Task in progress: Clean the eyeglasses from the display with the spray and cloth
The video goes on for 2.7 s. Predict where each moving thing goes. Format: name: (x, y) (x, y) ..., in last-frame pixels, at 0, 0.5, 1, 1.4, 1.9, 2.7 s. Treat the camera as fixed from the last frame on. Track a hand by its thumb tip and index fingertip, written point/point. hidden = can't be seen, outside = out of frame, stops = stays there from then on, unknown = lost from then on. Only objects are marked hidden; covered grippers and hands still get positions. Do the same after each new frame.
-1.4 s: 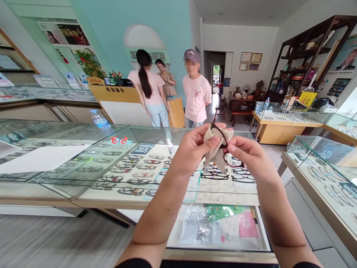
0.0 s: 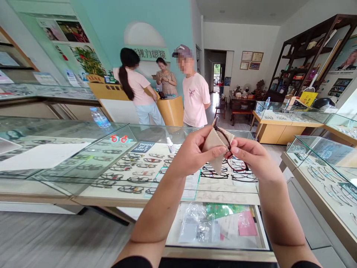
dark red-framed eyeglasses: (230, 151) (228, 151) (226, 148) (231, 147) (235, 142) (223, 129)
beige cleaning cloth: (216, 147) (214, 151) (215, 147) (216, 148) (194, 135) (193, 135)
left hand: (234, 153)/(225, 141) (219, 127)/(216, 145) (231, 135)/(222, 141) (217, 130)/(219, 141) (216, 132)/(201, 139) (224, 134)/(199, 110)
right hand: (230, 148)/(228, 154) (227, 148)/(227, 155) (225, 147)/(227, 155) (230, 142)/(230, 151) (237, 136)/(236, 145) (232, 146)/(243, 124)

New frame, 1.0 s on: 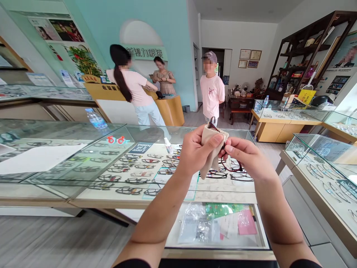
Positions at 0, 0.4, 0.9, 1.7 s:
dark red-framed eyeglasses: (224, 148) (229, 147) (233, 141) (221, 128)
beige cleaning cloth: (213, 147) (214, 148) (190, 135) (190, 135)
left hand: (229, 134)/(219, 140) (214, 130)/(217, 140) (214, 132)/(198, 139) (221, 133)/(195, 110)
right hand: (223, 147)/(225, 155) (228, 142)/(228, 151) (235, 135)/(235, 145) (230, 146)/(241, 124)

